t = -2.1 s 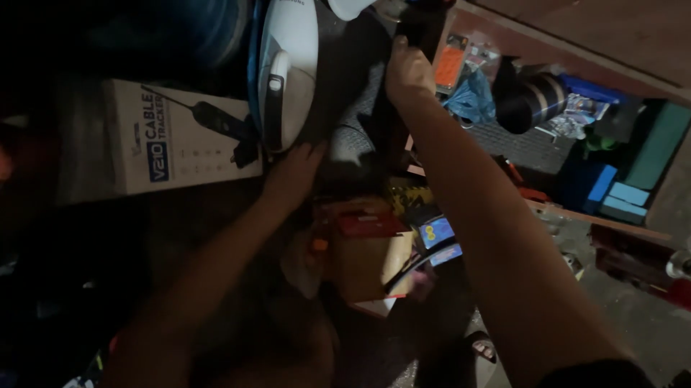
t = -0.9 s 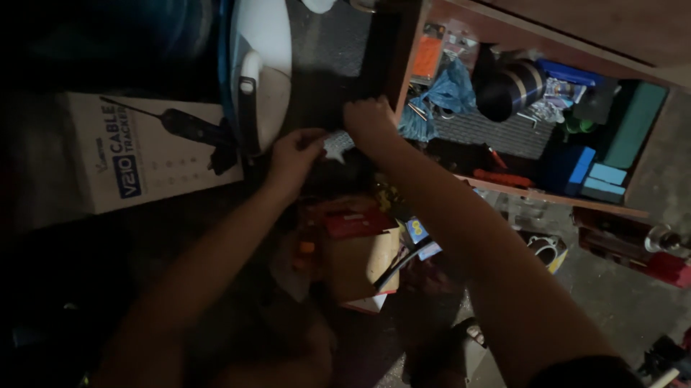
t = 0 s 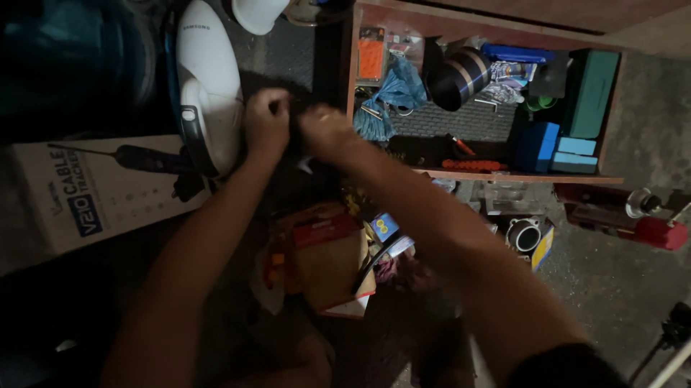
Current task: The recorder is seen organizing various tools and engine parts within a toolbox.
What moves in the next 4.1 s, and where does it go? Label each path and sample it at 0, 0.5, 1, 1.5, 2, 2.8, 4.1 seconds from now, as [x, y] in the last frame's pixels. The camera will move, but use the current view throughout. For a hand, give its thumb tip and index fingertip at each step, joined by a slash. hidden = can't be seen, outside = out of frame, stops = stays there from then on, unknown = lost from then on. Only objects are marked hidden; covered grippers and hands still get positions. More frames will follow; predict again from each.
left hand: [286, 101]/[284, 98] [309, 109]/[308, 112] [298, 111]/[297, 110] [388, 114]/[388, 104] [462, 209]/[447, 192] [422, 335]/[393, 313] outside
right hand: [314, 135]/[312, 120] [383, 99]/[373, 82] [427, 94]/[422, 83] [438, 92]/[409, 100] [458, 151]/[413, 173] [408, 266]/[364, 289] outside

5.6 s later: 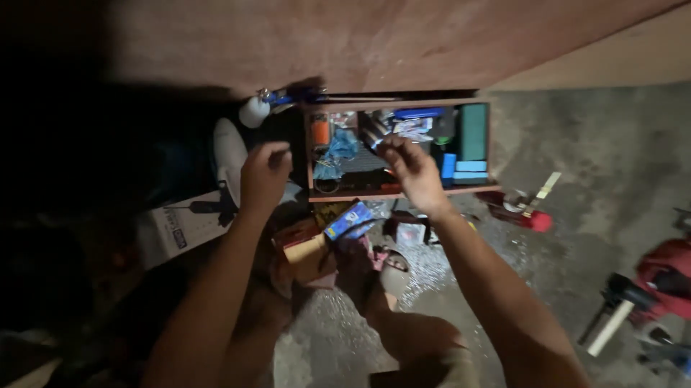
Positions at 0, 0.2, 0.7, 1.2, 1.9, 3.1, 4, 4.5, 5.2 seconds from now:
blue spray gun with white cup: [259, 107] [259, 107] [259, 107] [227, 87] [178, 99] [395, 70] [432, 81] [465, 89] [475, 106]
blue-handled spray wand with red-tipped hose: hidden hidden [284, 97] [267, 98] [205, 127] hidden [338, 133] [338, 133] [294, 125]
left hand: [288, 156]/[282, 148] [268, 131]/[262, 125] [246, 122]/[235, 102] [212, 119]/[193, 92] [152, 134]/[117, 105] [395, 109]/[419, 79] [443, 109]/[437, 76] [381, 101]/[372, 91] [288, 127]/[273, 102]
right hand: [391, 152]/[385, 142] [368, 123]/[363, 114] [321, 107]/[317, 94] [262, 109]/[282, 91] [242, 127]/[237, 110] [420, 100]/[436, 97] [443, 108]/[462, 92] [458, 112]/[465, 105] [452, 120]/[488, 101]

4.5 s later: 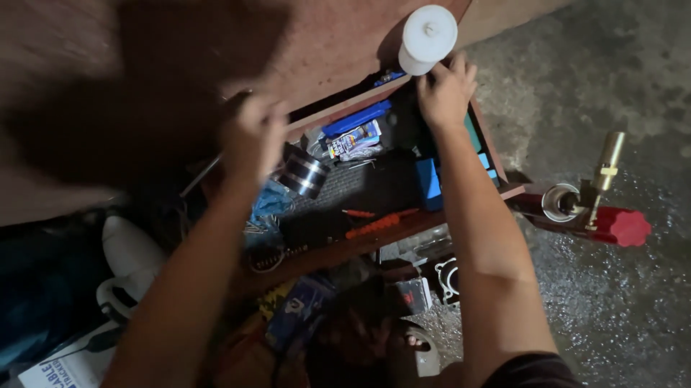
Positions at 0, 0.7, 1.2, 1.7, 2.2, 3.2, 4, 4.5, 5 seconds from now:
blue spray gun with white cup: [423, 47] [438, 53] [430, 54] stops
blue-handled spray wand with red-tipped hose: [202, 176] [191, 181] [183, 183] [142, 219] [146, 223] [231, 148] [316, 101] [327, 92] [333, 87]
left hand: [283, 107]/[273, 100] [208, 184]/[182, 162] [204, 183]/[195, 170] [161, 199]/[152, 185] [112, 231]/[131, 224] [155, 185]/[129, 173] [192, 191]/[188, 185] [176, 185]/[169, 178] [207, 176]/[203, 155]
right hand: [420, 79]/[427, 65] [405, 91]/[446, 43] [331, 127]/[338, 115] [201, 181]/[196, 172] [284, 99]/[281, 112] [367, 76]/[362, 79] unknown

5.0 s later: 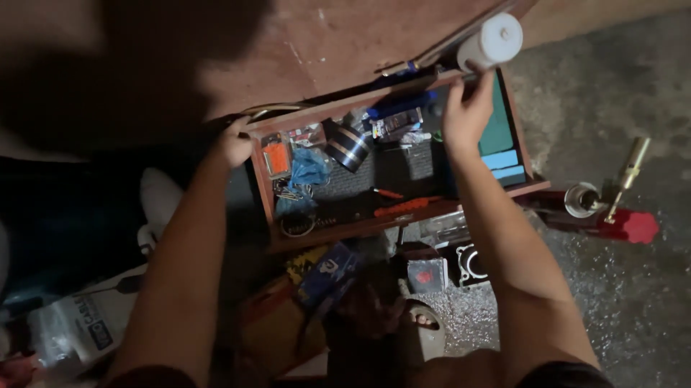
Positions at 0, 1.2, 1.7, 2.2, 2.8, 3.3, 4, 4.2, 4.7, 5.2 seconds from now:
blue-handled spray wand with red-tipped hose: [397, 71] [365, 93] stops
white handheld vacuum cleaner: [160, 207] [123, 231] [113, 232] [109, 216] [145, 212] stops
short black rubber hose: hidden hidden [207, 246] [215, 253] [155, 235] [191, 239] [199, 259] [194, 265] hidden hidden
left hand: [251, 138]/[249, 118] [139, 238]/[140, 242] [122, 235]/[135, 246] [106, 222]/[116, 228] [135, 224]/[116, 238] [144, 198]/[155, 185] [209, 235]/[210, 233] [189, 252]/[199, 245] [142, 336]/[141, 346] [113, 359]/[110, 378]
right hand: [460, 78]/[471, 63] [211, 255]/[205, 244] [214, 234]/[213, 221] [240, 246]/[237, 239] [197, 203]/[198, 204] [216, 211]/[216, 205] [209, 237]/[212, 228] [205, 260]/[211, 249] [208, 279]/[207, 264] [201, 178]/[184, 158]

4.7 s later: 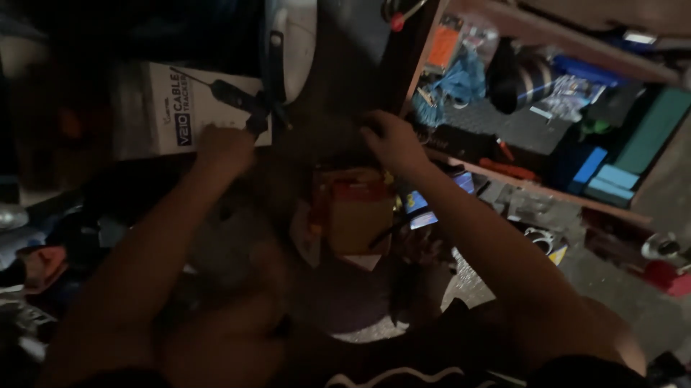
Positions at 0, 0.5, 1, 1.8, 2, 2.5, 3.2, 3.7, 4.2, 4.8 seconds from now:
blue-handled spray wand with red-tipped hose: [635, 40] [626, 15] [641, 10] [671, 38] outside outside outside outside outside outside
left hand: [241, 148]/[236, 157] [213, 156]/[209, 173] [222, 155]/[220, 170] [517, 34]/[510, 19] [523, 35]/[520, 1] [550, 5]/outside [566, 5]/outside [549, 1]/outside [570, 23]/[568, 5] [560, 12]/outside
right hand: [364, 131]/[364, 114] [393, 13]/outside outside [599, 27]/[602, 21] [609, 21]/[622, 31] [646, 60]/[678, 6] [628, 27]/[650, 19] [641, 26]/[650, 12] [602, 29]/[629, 21] [635, 61]/[670, 30]

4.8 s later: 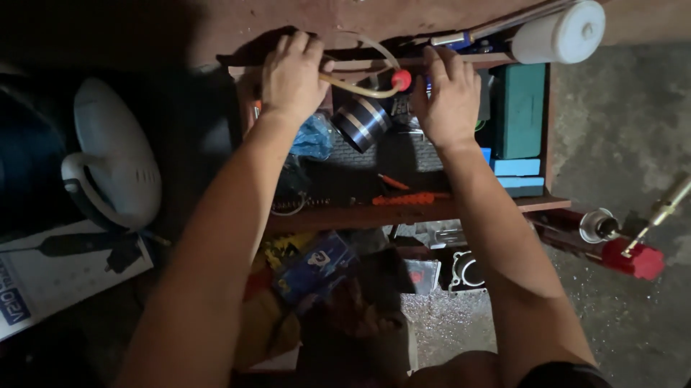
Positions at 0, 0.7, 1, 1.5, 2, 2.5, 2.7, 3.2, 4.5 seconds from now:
blue-handled spray wand with red-tipped hose: [450, 41] [467, 39] [478, 28] [455, 39] [452, 33] [449, 37] stops
blue printed box: [314, 266] [314, 266] [314, 266] [314, 266] [314, 266] [314, 266] [314, 266] [314, 266] [244, 214]
left hand: [329, 62]/[319, 45] [294, 27]/[276, 20] [271, 39]/[255, 24] [310, 82]/[311, 55] [331, 75]/[330, 56] [324, 66]/[322, 38] [313, 65]/[306, 31] [260, 120]/[254, 103] [183, 251]/[192, 212]
right hand: [419, 82]/[427, 47] [395, 29]/outside [383, 21]/[379, 0] [369, 48]/[372, 26] [396, 55]/[413, 27] [409, 79]/[400, 37] [405, 80]/[398, 39] [394, 102]/[399, 74] [233, 291]/[219, 200]

